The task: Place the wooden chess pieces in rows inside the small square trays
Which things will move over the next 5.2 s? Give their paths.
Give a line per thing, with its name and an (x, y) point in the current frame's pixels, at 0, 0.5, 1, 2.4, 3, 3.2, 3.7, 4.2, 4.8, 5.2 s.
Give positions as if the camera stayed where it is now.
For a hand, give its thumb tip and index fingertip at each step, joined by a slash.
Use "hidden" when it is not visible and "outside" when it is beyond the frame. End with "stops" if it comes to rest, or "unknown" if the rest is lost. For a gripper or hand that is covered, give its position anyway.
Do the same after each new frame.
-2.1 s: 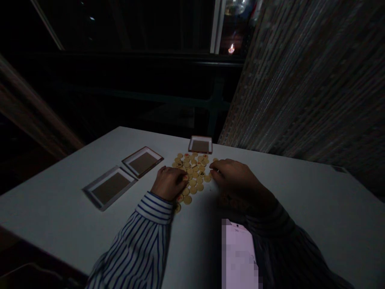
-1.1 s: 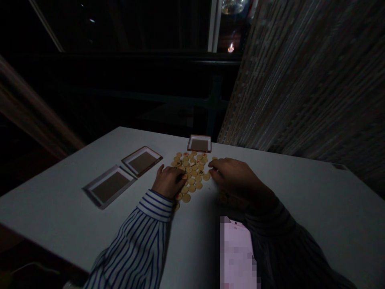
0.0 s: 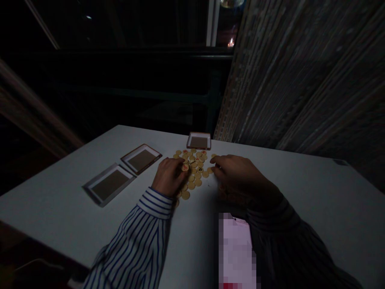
round wooden chess piece with red character: (185, 168) (190, 168) (199, 174) (208, 174) (218, 183) (218, 184) (218, 183) (220, 185) (227, 184) (234, 183)
left hand: (186, 171)/(185, 163) (189, 171)/(188, 162) (199, 178)/(199, 169) (209, 181)/(207, 171) (217, 185)/(217, 177) (218, 186)/(218, 178) (218, 186)/(216, 180) (220, 187)/(217, 182) (219, 189)/(219, 184) (219, 199)/(225, 192)
right hand: (216, 167)/(212, 164) (214, 169)/(212, 165) (214, 169)/(211, 164) (213, 173)/(208, 172) (225, 185)/(219, 182) (225, 188)/(219, 183) (224, 187)/(217, 182) (224, 189)/(220, 185) (228, 188)/(227, 186) (237, 186)/(236, 186)

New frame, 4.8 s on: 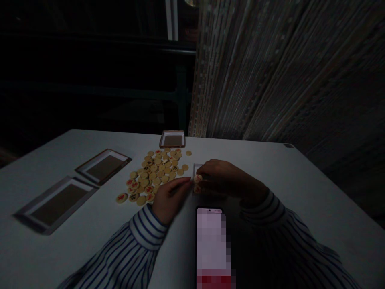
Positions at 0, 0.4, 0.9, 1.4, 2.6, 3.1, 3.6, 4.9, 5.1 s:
round wooden chess piece with red character: (198, 178) (206, 176) (212, 179) (212, 180) (212, 182) stops
left hand: (191, 184)/(192, 180) (193, 194)/(199, 186) (192, 195)/(198, 188) (191, 195)/(197, 189) (192, 195)/(197, 189) (192, 195)/(197, 189) (192, 195)/(198, 189) (192, 194)/(197, 188) (191, 192)/(195, 187)
right hand: (199, 182)/(199, 180) (207, 178)/(208, 178) (215, 179)/(216, 180) (216, 180)/(217, 180) (216, 182)/(216, 183) (216, 182)/(215, 182) (210, 187)/(213, 186) (217, 170)/(216, 173) (216, 170)/(215, 171)

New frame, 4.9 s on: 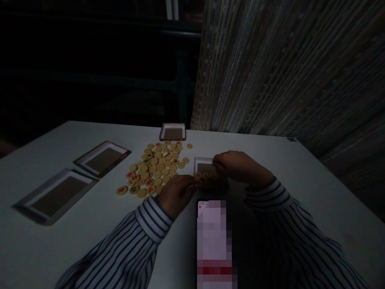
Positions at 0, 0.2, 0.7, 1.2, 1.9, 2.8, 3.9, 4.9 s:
round wooden chess piece with red character: (130, 175) (130, 175) (130, 175) (130, 175) (130, 175) (130, 175) (130, 175) (118, 178)
left hand: (193, 187)/(198, 181) (192, 185)/(196, 180) (182, 175)/(185, 171) (186, 178)/(188, 174) (183, 175)/(187, 170) (110, 159)/(115, 157) (97, 165)/(104, 160) (83, 166)/(90, 158)
right hand: (219, 164)/(218, 166) (218, 163)/(217, 164) (215, 160)/(214, 160) (216, 158)/(211, 154) (198, 143)/(193, 137) (185, 157)/(182, 156) (131, 180)/(133, 180) (112, 179)/(115, 180)

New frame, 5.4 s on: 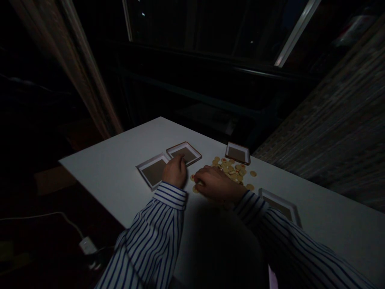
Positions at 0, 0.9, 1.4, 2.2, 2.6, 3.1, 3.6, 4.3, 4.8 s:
round wooden chess piece with red character: (196, 189) (203, 179) (212, 174) (212, 176) (222, 180) (248, 190) (262, 186) (273, 198) (274, 196)
left hand: (183, 160)/(185, 155) (188, 160)/(188, 155) (213, 173)/(210, 171) (215, 175)/(212, 172) (227, 179)/(221, 176) (257, 192)/(247, 186) (273, 191)/(265, 181) (286, 201)/(273, 195) (279, 197)/(275, 193)
right hand: (197, 184)/(197, 183) (204, 182)/(202, 176) (213, 179)/(212, 173) (268, 180)/(266, 170) (291, 184)/(289, 175) (305, 192)/(301, 184) (309, 193)/(304, 186) (290, 199)/(282, 197) (286, 205)/(278, 197)

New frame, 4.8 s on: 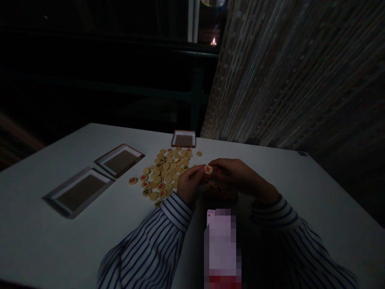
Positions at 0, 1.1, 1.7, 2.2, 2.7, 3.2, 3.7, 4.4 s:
round wooden chess piece with red character: (208, 169) (213, 173) (216, 175) (229, 177) (230, 182) stops
left hand: (206, 169)/(207, 167) (212, 173)/(211, 172) (214, 175)/(212, 173) (203, 175)/(205, 172) (202, 181)/(205, 174) stops
right hand: (213, 174)/(208, 169) (216, 177)/(211, 171) (217, 178)/(214, 174) (234, 182)/(231, 180) (232, 185)/(231, 186) (233, 186)/(230, 186) stops

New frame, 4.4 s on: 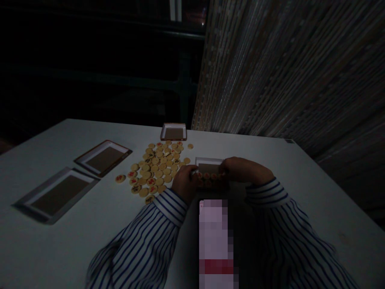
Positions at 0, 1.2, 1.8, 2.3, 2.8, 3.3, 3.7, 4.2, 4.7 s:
round wooden chess piece with red character: (120, 178) (120, 178) (120, 178) (120, 178) (120, 178) hidden hidden hidden (131, 182)
left hand: (194, 175)/(197, 168) (194, 175)/(197, 168) (194, 175)/(197, 168) (193, 173)/(196, 166) (186, 160)/(185, 156) (163, 153)/(161, 150) (135, 159)/(136, 159) (124, 174)/(128, 172) (130, 183)/(138, 176)
right hand: (226, 178)/(222, 175) (226, 177)/(221, 175) (230, 169)/(225, 169) (227, 163)/(227, 165) (226, 154)/(226, 155) (226, 150)/(224, 153) (213, 155)/(211, 158) (196, 166)/(196, 169) (167, 173)/(169, 176)

